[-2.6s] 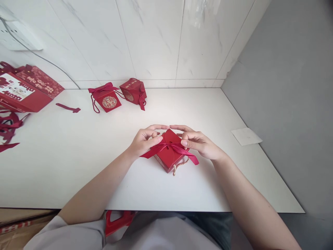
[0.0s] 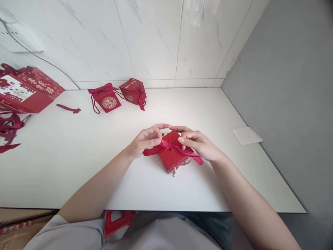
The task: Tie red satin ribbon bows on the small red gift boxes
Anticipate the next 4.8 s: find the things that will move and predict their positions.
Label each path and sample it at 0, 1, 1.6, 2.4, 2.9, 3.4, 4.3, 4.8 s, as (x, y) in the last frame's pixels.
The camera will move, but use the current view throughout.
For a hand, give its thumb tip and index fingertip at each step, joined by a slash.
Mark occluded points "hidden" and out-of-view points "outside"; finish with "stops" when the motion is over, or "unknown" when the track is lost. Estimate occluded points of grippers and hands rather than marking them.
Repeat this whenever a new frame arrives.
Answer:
small red gift box with satin bow and gold cord handles: (171, 151) (171, 151) (167, 145) (164, 148) stops
left hand: (162, 140)/(158, 143) (165, 153)/(155, 159) (155, 129)/(166, 129) (164, 143)/(153, 147) (166, 142)/(151, 146) (166, 144)/(154, 147) (163, 137)/(160, 146) (160, 134)/(148, 146)
right hand: (179, 138)/(184, 151) (179, 139)/(182, 147) (147, 179)/(148, 168) (176, 161)/(167, 152) (188, 163)/(184, 163) (185, 156)/(190, 166) (206, 164)/(206, 164) unknown

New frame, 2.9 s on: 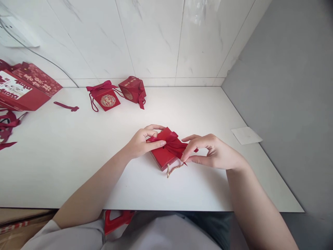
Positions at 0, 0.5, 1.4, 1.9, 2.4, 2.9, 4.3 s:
left hand: (166, 142)/(151, 146) (167, 143)/(154, 146) (164, 136)/(161, 146) (160, 133)/(148, 145) (168, 148)/(153, 148) (164, 149)/(152, 148) (168, 148)/(167, 148)
right hand: (189, 163)/(185, 163) (186, 155)/(191, 166) (209, 165)/(208, 164) unknown

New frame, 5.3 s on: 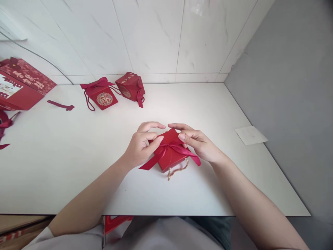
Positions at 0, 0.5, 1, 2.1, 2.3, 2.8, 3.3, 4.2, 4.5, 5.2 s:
small red gift box with satin bow and gold cord handles: (170, 150) (169, 149) (170, 147) (171, 151) (171, 153) (171, 152) (171, 153) (172, 155) (172, 155) (163, 147)
left hand: (162, 138)/(152, 151) (160, 137)/(151, 151) (158, 135)/(149, 149) (171, 146)/(172, 148) (169, 148)/(169, 144) (161, 152)/(153, 165) (162, 167)/(160, 189) (163, 146)/(155, 154) (166, 146)/(154, 156) (158, 139)/(148, 149)
right hand: (180, 134)/(186, 150) (181, 133)/(188, 148) (182, 132)/(189, 147) (180, 137)/(186, 149) (180, 134)/(185, 146) (179, 140)/(183, 150) (177, 146)/(186, 155) (197, 174)/(201, 176) (198, 176)/(201, 171) (188, 147)/(187, 153)

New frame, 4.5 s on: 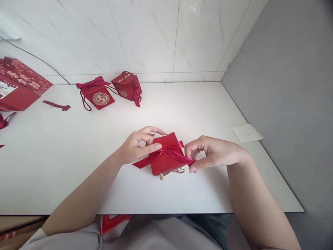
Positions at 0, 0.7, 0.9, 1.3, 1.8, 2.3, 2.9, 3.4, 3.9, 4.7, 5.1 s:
small red gift box with satin bow and gold cord handles: (166, 153) (158, 146) (157, 145) (157, 146) (158, 149) (157, 149) (165, 144) stops
left hand: (161, 145)/(149, 155) (153, 138)/(143, 148) (152, 134)/(143, 146) (152, 134)/(138, 144) (154, 133)/(150, 133) (150, 147)/(138, 160) (152, 137)/(150, 147) (152, 141)/(150, 152) (153, 143)/(149, 154) (170, 138)/(169, 139) (158, 136)/(152, 140)
right hand: (192, 174)/(195, 169) (182, 145)/(182, 151) (177, 148)/(181, 158) (178, 152)/(179, 162) (190, 170)/(192, 171) (167, 146)/(173, 150) (174, 136)/(180, 146) (179, 133)/(189, 143) (179, 133)/(189, 143) (176, 136)/(184, 142) (177, 134)/(184, 142)

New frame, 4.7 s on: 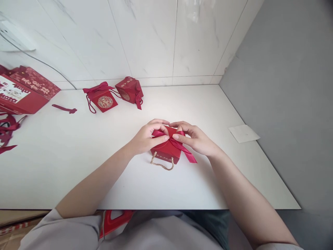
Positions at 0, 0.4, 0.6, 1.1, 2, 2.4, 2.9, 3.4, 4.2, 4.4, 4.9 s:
small red gift box with satin bow and gold cord handles: (167, 144) (167, 143) (168, 143) (168, 144) (175, 151) (165, 134) (156, 140) (156, 143) (159, 143) stops
left hand: (169, 137)/(168, 138) (158, 135)/(152, 140) (158, 137)/(149, 146) (155, 141)/(150, 147) (164, 149)/(156, 155) (158, 132)/(154, 141) (155, 133)/(137, 138) (156, 135)/(138, 138) (156, 137)/(138, 140) (157, 136)/(140, 140) (159, 145)/(145, 143)
right hand: (174, 135)/(182, 141) (175, 133)/(181, 141) (175, 132)/(183, 141) (175, 131)/(186, 141) (183, 124)/(178, 124) (160, 147)/(149, 140) (161, 154)/(158, 156) (178, 136)/(177, 137) (162, 166)/(163, 176) (160, 166)/(165, 176) (164, 139)/(167, 138)

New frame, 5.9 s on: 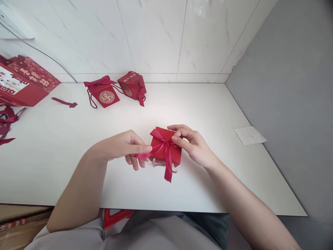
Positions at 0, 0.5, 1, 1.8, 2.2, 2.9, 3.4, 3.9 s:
small red gift box with satin bow and gold cord handles: (166, 147) (168, 148) (169, 150) (170, 150) (169, 147) (171, 144) (174, 148) (172, 146)
left hand: (153, 152)/(146, 163) (157, 148)/(151, 158) (153, 154)/(152, 160) (167, 147)/(167, 147) (168, 141)/(166, 142) (170, 139)/(168, 139) (172, 144)/(172, 145) (167, 138)/(166, 135)
right hand: (172, 137)/(174, 145) (172, 137)/(178, 147) (170, 141)/(176, 149) (175, 136)/(181, 147) (178, 135)/(174, 132) (180, 133)/(183, 133) (181, 131)/(184, 140) (178, 129)/(182, 129)

